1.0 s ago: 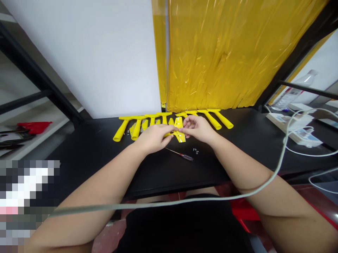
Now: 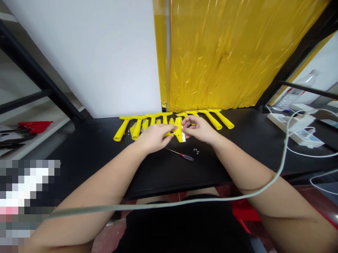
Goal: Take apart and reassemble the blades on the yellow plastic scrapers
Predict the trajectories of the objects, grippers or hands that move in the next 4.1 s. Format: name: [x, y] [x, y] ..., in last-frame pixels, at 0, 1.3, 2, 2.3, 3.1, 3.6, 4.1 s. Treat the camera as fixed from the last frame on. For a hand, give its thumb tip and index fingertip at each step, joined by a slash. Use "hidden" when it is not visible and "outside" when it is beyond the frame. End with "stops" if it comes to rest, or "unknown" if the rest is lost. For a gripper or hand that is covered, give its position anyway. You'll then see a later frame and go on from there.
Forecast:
left hand: [172, 136]/[176, 130] [173, 135]/[179, 130] [176, 136]/[177, 137] [175, 137]/[181, 132] [176, 137]/[179, 133] [176, 137]/[182, 134] [173, 135]/[178, 133]
right hand: [181, 132]/[183, 125] [177, 130]/[183, 128] [180, 131]/[188, 129] [180, 128]/[188, 129] [180, 123]/[187, 127] [180, 123]/[186, 127] [199, 155]/[197, 149]

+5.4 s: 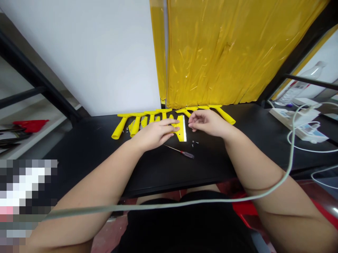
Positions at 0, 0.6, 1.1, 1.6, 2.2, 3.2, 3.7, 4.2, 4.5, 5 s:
left hand: [173, 135]/[179, 132] [175, 137]/[182, 135] [177, 137]/[183, 135] [177, 138]/[183, 136] [178, 139]/[184, 138] [177, 137]/[183, 136] [174, 134]/[180, 132] [173, 134]/[179, 132] [173, 135]/[180, 132] [174, 132]/[180, 129]
right hand: [188, 128]/[190, 126] [183, 125]/[184, 124] [183, 124]/[183, 124] [183, 125]/[185, 119] [184, 126]/[186, 120] [190, 122]/[193, 124] [194, 144]/[192, 143] [191, 138]/[193, 139] [182, 134]/[184, 134] [179, 133]/[185, 122]

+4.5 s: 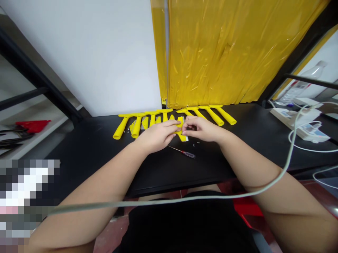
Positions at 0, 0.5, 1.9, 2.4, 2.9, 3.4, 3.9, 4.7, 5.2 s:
yellow plastic scraper: [177, 131] [178, 129] [161, 131] [166, 135] [166, 135] [167, 136] [167, 136] [158, 129] [156, 129]
small screwdriver: [183, 152] [183, 152] [183, 152] [183, 152] [183, 152] [183, 152] [183, 152] [182, 143] [187, 119]
left hand: [174, 135]/[181, 132] [175, 131]/[181, 129] [171, 117]/[163, 113] [177, 122]/[169, 118] [179, 122]/[171, 119] [180, 121]/[172, 118] [180, 122]/[172, 119] [166, 116]/[159, 114] [164, 115]/[157, 113]
right hand: [183, 134]/[185, 134] [180, 132]/[186, 122] [186, 123]/[189, 123] [180, 123]/[184, 122] [179, 125]/[185, 123] [181, 125]/[186, 123] [182, 122]/[191, 121] [186, 145]/[189, 146] [187, 121]/[190, 123]

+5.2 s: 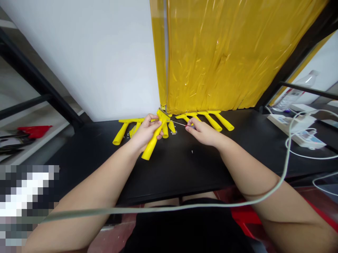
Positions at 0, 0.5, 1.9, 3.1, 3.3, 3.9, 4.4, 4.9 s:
left hand: [163, 122]/[157, 120] [165, 123]/[158, 120] [168, 124]/[161, 122] [167, 124]/[160, 123] [167, 124]/[161, 123] [167, 124]/[160, 123] stops
right hand: [186, 127]/[189, 129] [187, 128]/[190, 128] [187, 125]/[188, 129] [185, 124]/[188, 131] [184, 126]/[186, 128] [185, 124]/[189, 127] [186, 120]/[191, 128] [184, 121]/[191, 130]

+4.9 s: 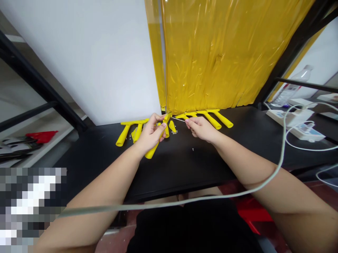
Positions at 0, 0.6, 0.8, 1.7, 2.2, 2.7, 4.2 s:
yellow plastic scraper: [158, 137] [156, 133] [156, 133] [165, 144] [167, 146] [170, 151] [164, 141]
small screwdriver: [186, 122] [188, 131] [192, 142] [183, 125] [185, 125] [186, 128] [187, 121]
small silver screw: [193, 149] [193, 149] [193, 149] [180, 130] hidden hidden hidden
left hand: [170, 124]/[161, 124] [164, 120]/[157, 118] [163, 120]/[157, 117] [178, 133]/[172, 128] [182, 135]/[176, 132] [183, 142]/[181, 138] [171, 125]/[165, 123]
right hand: [183, 119]/[191, 128] [189, 134]/[190, 137] [196, 152]/[195, 148] [180, 130]/[183, 129] [179, 133]/[187, 127] [181, 138]/[186, 133] [186, 122]/[191, 125]

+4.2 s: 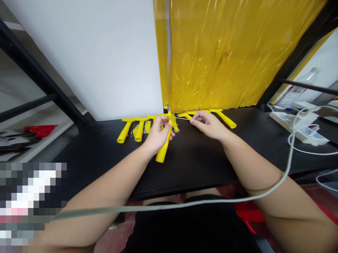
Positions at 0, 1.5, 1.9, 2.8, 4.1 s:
yellow plastic scraper: [166, 139] [159, 135] [159, 135] [158, 130] [158, 131]
small screwdriver: [190, 119] [187, 121] [186, 121] [186, 123] [183, 149]
left hand: [174, 123]/[168, 121] [169, 124]/[167, 119] [167, 123]/[164, 120] [168, 122]/[164, 121] [161, 120]/[160, 117]
right hand: [189, 121]/[194, 124] [185, 120]/[189, 128] [184, 120]/[189, 126] [185, 121]/[192, 128] [180, 142]/[185, 142]

